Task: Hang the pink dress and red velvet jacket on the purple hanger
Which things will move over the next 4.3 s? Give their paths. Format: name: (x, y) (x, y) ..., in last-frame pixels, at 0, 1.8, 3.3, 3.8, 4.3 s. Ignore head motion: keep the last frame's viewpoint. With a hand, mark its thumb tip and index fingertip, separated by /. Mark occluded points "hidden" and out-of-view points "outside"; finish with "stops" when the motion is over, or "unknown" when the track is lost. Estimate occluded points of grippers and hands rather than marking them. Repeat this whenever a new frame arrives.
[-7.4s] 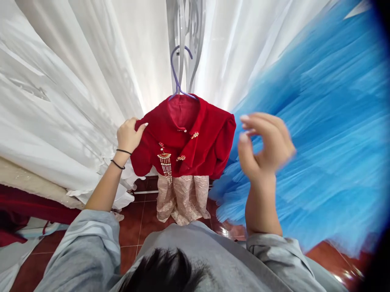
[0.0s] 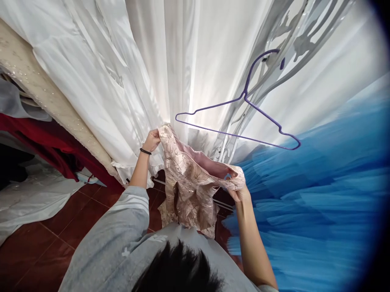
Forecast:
pink brocade dress: (192, 187) (222, 177) (212, 181) stops
left hand: (167, 141)/(165, 133) (186, 138)/(189, 130) (175, 189)/(175, 188) unknown
right hand: (228, 174)/(229, 167) (300, 143)/(301, 138) unknown

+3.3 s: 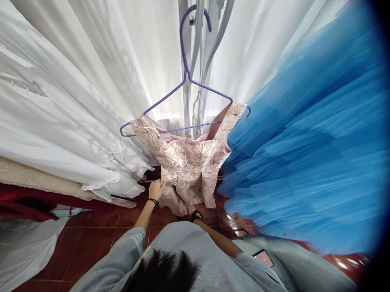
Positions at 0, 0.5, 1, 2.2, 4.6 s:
red velvet jacket: hidden hidden (196, 208) (226, 220) (112, 199)

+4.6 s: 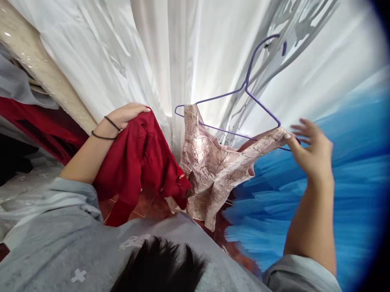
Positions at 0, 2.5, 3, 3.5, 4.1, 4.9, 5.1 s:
red velvet jacket: (141, 166) (184, 139) (208, 141) (228, 141) (220, 144) (230, 142) (226, 145)
pink brocade dress: (210, 172) (202, 196) stops
left hand: (150, 112)/(150, 115) (195, 97)/(185, 106) (201, 105)/(193, 111) (200, 108)/(195, 112) (196, 102)/(189, 111) (197, 126)/(203, 131) (216, 123)/(209, 124)

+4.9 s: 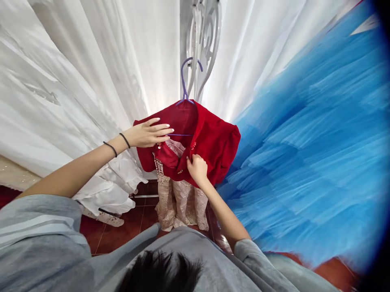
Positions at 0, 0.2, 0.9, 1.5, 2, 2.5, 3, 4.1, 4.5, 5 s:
red velvet jacket: (192, 144) (188, 149) (190, 146) (190, 147) (186, 149) (183, 148) (190, 147) (184, 144) (188, 147) (190, 148)
left hand: (158, 139)/(165, 142) (174, 131)/(169, 133) (185, 140)/(185, 140) (173, 136)/(172, 116) (158, 133)/(156, 117) (188, 120)/(184, 124) (150, 115)/(149, 103) (149, 137)/(144, 125) (179, 127)/(181, 135) (186, 145)/(184, 136)
right hand: (188, 158)/(190, 161) (185, 147)/(197, 156) (194, 184)/(191, 188) (220, 181)/(219, 181) (206, 149)/(195, 138) (189, 148)/(181, 148) (178, 146)/(173, 133) (192, 150)/(205, 141) (194, 145)/(194, 142) (174, 174)/(170, 163)

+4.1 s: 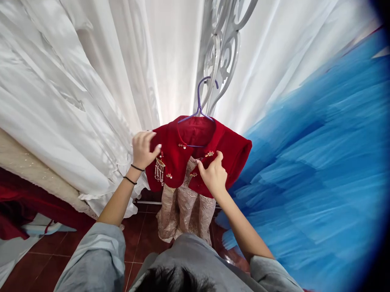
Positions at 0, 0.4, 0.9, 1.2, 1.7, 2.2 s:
left hand: (160, 144)/(157, 133) (190, 137)/(192, 145) (195, 155)/(194, 146) (203, 176)/(195, 154) (172, 148)/(174, 140) (188, 157)/(173, 145)
right hand: (201, 160)/(215, 152) (205, 157)/(205, 154) (181, 183)/(178, 172) (220, 193)/(219, 192) (220, 189)/(219, 190) (203, 164)/(229, 155)

